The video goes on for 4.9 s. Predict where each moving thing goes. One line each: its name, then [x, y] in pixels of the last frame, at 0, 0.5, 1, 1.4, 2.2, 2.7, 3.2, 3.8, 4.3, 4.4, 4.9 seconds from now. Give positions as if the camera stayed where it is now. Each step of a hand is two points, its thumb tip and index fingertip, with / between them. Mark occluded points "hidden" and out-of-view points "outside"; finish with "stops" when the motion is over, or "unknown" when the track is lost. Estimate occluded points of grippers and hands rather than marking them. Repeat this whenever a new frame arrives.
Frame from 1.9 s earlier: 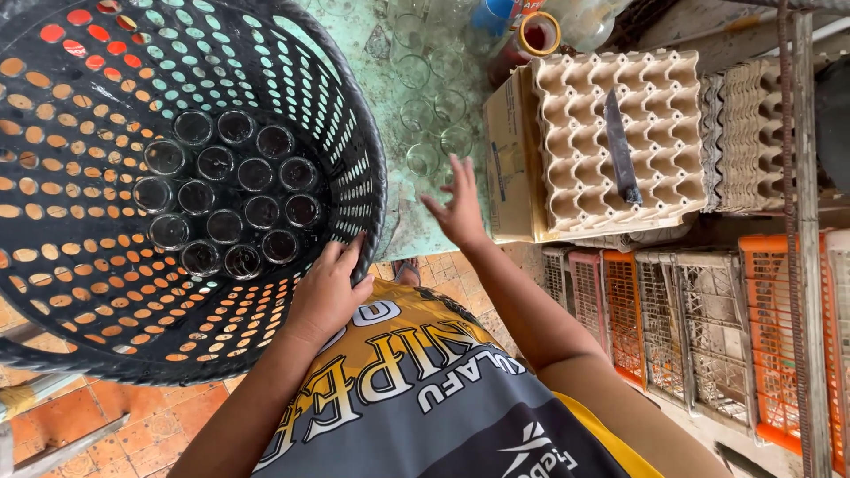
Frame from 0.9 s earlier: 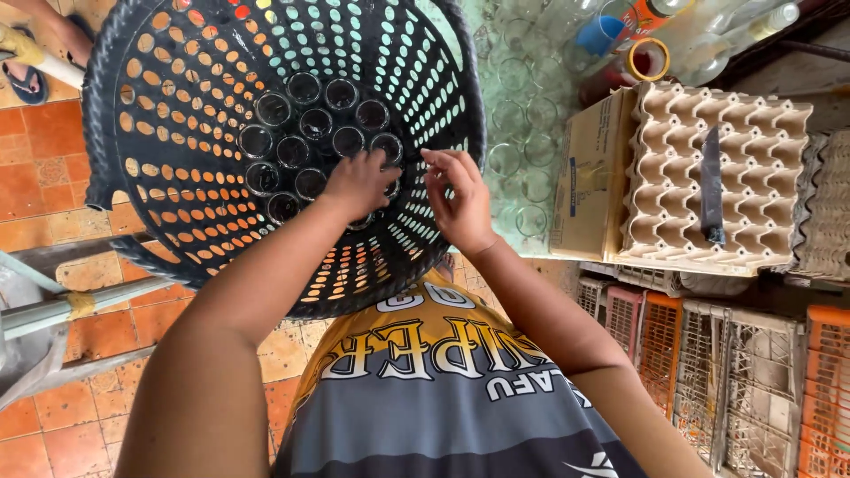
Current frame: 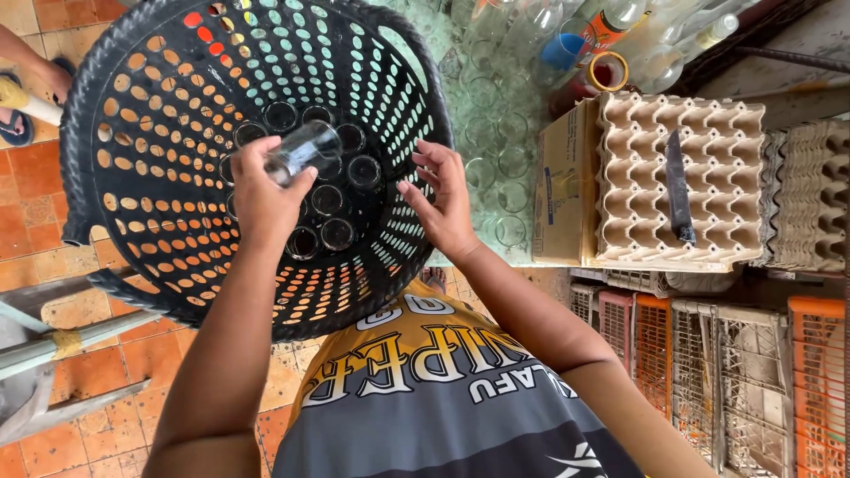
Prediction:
clear glass jar: [303, 151] [383, 184] [538, 141] [477, 212] stops
clear glass jar: [363, 171] [363, 171] [363, 171] [363, 171] [363, 171] [363, 171] [362, 171] [371, 189] [377, 162] [412, 102] [469, 42]
left hand: [313, 175]/[278, 144] [357, 194]/[348, 166] [430, 273]/[425, 219] [429, 277]/[425, 220] [426, 278]/[424, 221] [423, 228]/[420, 225] [364, 184]/[378, 167] [349, 189]/[340, 175] [436, 273]/[422, 229] stops
right hand: [401, 182]/[420, 146] [396, 197]/[420, 128] [538, 160]/[573, 112] [469, 238]/[458, 199] [472, 239]/[463, 185] [459, 181]/[462, 154] [410, 189]/[412, 149] [389, 198]/[392, 146] [406, 155]/[405, 114] [434, 112]/[459, 67] [469, 64]/[473, 6]

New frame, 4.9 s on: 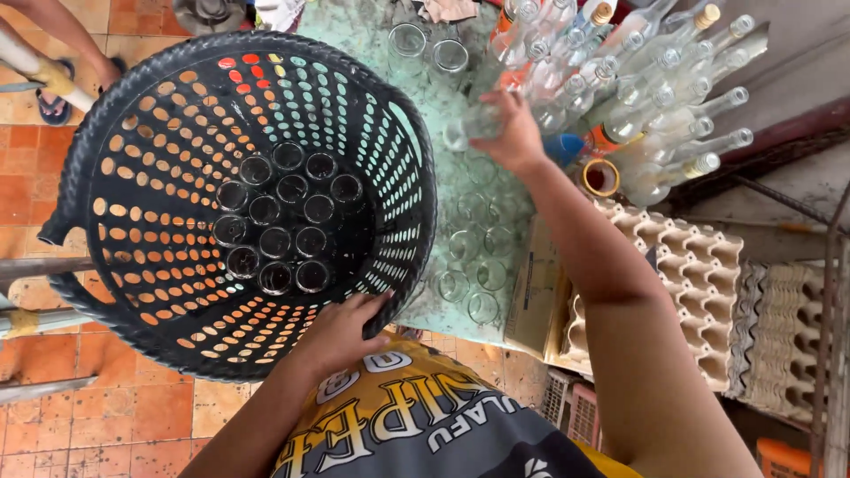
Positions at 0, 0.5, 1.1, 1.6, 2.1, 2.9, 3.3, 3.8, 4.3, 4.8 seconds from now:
black plastic basket: [252, 210] [258, 200] [274, 205] [266, 210] [242, 201] [246, 192] stops
gray and teal feather duster: hidden hidden hidden outside [110, 82] [491, 199] [671, 269] stops
clear glass jar: [474, 127] [458, 127] [459, 128] hidden hidden hidden [454, 129] stops
clear glass jar: [345, 189] [345, 189] [345, 189] [345, 189] [345, 189] [345, 189] [345, 189] [347, 177] [308, 148] [395, 256]
left hand: [391, 337]/[388, 288] [390, 334]/[391, 290] [393, 340]/[389, 292] outside [147, 82]/[139, 76] [389, 240]/[400, 161] [304, 212]/[308, 189] [340, 191]/[364, 177] [310, 170]/[282, 128] [371, 258]/[376, 226]
right hand: [472, 145]/[484, 98] [454, 151]/[445, 118] [445, 122]/[461, 66] [338, 284]/[342, 231] [332, 270]/[346, 224] [559, 260]/[567, 245] [643, 357]/[679, 321] [621, 324]/[703, 332] [535, 264]/[590, 237] [399, 285]/[413, 218]

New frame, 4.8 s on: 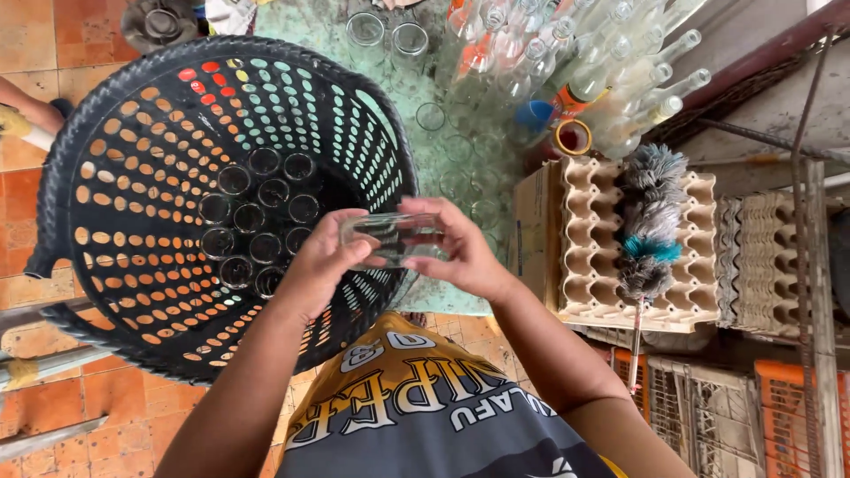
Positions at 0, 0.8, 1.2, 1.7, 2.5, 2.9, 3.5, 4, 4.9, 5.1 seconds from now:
clear glass jar: [392, 240] [437, 151] [439, 152] [415, 149] stops
clear glass jar: [299, 240] [299, 240] [299, 240] [299, 240] [293, 234] [286, 206] [325, 229] [430, 101] [432, 180] [435, 182]
left hand: [369, 246]/[368, 216] [394, 302]/[393, 245] [397, 299]/[396, 244] [407, 293]/[394, 244] [317, 239]/[290, 214] [283, 220]/[260, 189] [261, 224]/[250, 202] [365, 339]/[364, 291] stops
right hand: [400, 267]/[403, 201] [423, 171]/[405, 137] [435, 162]/[413, 144] [422, 124]/[437, 76] [347, 253]/[357, 206] [354, 252]/[374, 201] [355, 240]/[366, 200] [435, 134]/[484, 79] [427, 207]/[413, 172] [430, 203]/[411, 168]

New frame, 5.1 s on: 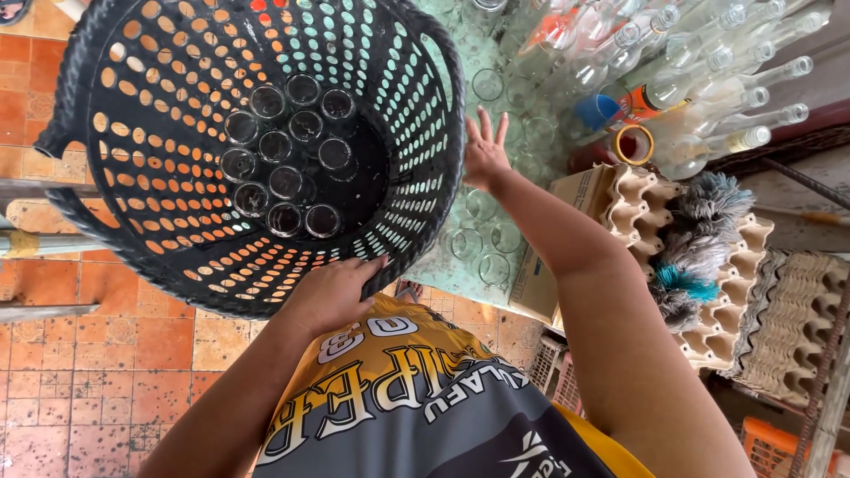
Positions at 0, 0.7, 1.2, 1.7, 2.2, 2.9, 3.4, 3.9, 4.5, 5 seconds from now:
black plastic basket: [263, 139] [260, 131] [255, 135] [255, 135] [252, 134] [242, 144] [247, 149] [246, 137] [245, 128] [245, 128]
clear glass jar: [475, 159] hidden hidden hidden [456, 155] stops
clear glass jar: [321, 220] [322, 217] [315, 162] [370, 183] [489, 199] [446, 200] [444, 193] [444, 193] [444, 193] hidden
clear glass jar: [335, 154] [335, 154] [335, 154] [335, 154] [335, 154] [335, 154] [335, 154] [328, 167] [332, 165] [360, 176]
left hand: [370, 299]/[381, 261] [327, 229]/[344, 218] [316, 172]/[303, 120] [340, 194]/[302, 138] [366, 293]/[384, 249] [320, 299]/[352, 263] [329, 312]/[354, 273] [328, 184]/[339, 154] [328, 161]/[311, 144] [323, 179]/[335, 175]
right hand: [464, 179]/[454, 138] [361, 244]/[352, 223] [380, 213]/[400, 157] [386, 211]/[418, 156] [484, 214]/[523, 180] [442, 220]/[444, 209] [468, 198]/[461, 171] [358, 256]/[368, 245] [342, 223]/[358, 144] [354, 207]/[386, 151]

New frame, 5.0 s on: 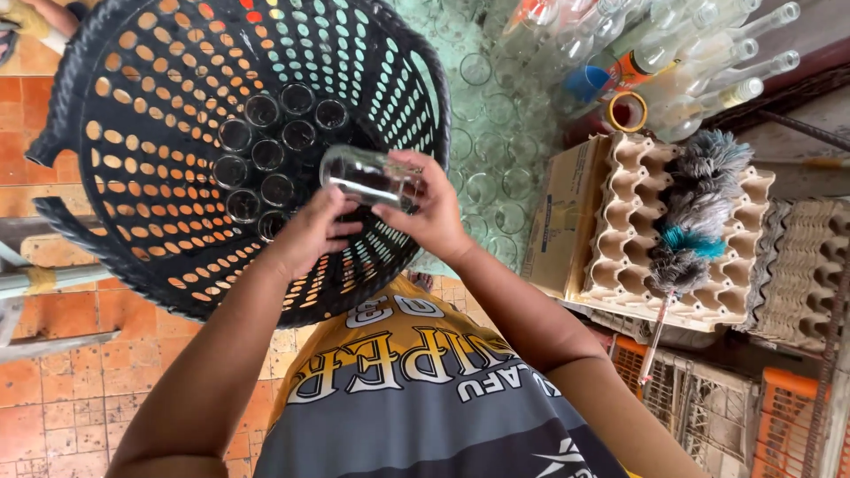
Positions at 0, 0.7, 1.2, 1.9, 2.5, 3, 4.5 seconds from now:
black plastic basket: [255, 146] [247, 159] [259, 154] [264, 148] [258, 152] [258, 152] [222, 123]
clear glass jar: [372, 179] [456, 46] [452, 63] hidden hidden hidden hidden
clear glass jar: [331, 114] [331, 114] [331, 114] [331, 114] [333, 124] [360, 197] [441, 111]
left hand: [336, 186]/[345, 181] [411, 275]/[409, 226] [417, 268]/[410, 224] [377, 173]/[369, 177] [348, 140]/[324, 104] [323, 193]/[334, 183] [284, 284]/[304, 264]
right hand: [371, 210]/[396, 152] [443, 80]/[445, 29] [456, 68]/[427, 44] [383, 191]/[374, 153] [386, 180]/[400, 111] [372, 223]/[366, 166] [436, 137]/[424, 109]

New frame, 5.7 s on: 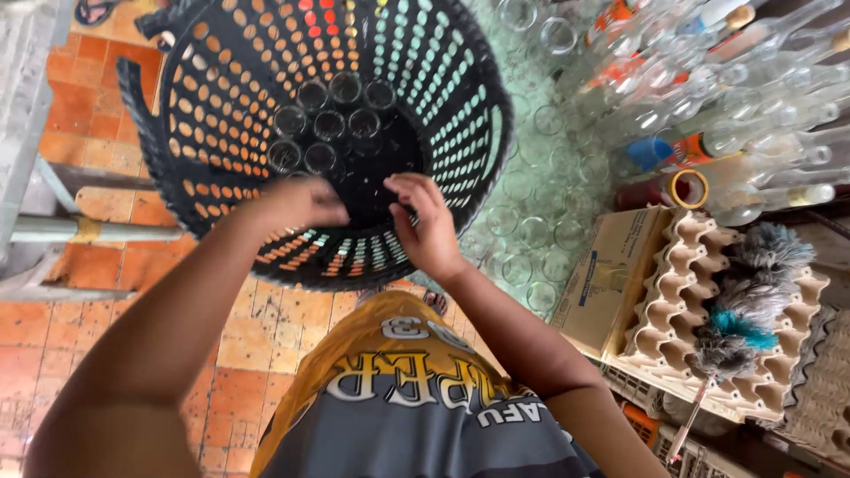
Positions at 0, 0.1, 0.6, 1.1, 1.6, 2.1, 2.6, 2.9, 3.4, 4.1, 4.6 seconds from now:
clear glass jar: [303, 188] [303, 188] [305, 184] [360, 185] [538, 140] [515, 183] [500, 192] hidden hidden hidden hidden
clear glass jar: [320, 158] [320, 158] [320, 158] [320, 158] [320, 158] [320, 158] [320, 158] [320, 158] [320, 158] [375, 180] [387, 202]
left hand: [350, 217]/[333, 205] [318, 183]/[274, 149] [320, 191]/[284, 161] [341, 174]/[311, 157] [391, 298]/[388, 259] [381, 286]/[386, 263] [383, 288]/[388, 262] [384, 289]/[390, 263] [368, 211]/[360, 200] [370, 205]/[385, 139] [400, 155]/[387, 172]
right hand: [394, 204]/[388, 182] [396, 201]/[395, 173] [397, 197]/[405, 166] [387, 206]/[421, 147] [528, 160]/[574, 132] [500, 192]/[531, 150] [483, 201]/[485, 161] [513, 176]/[544, 132] [407, 209]/[407, 176] [374, 219]/[396, 152] [367, 232]/[392, 174]

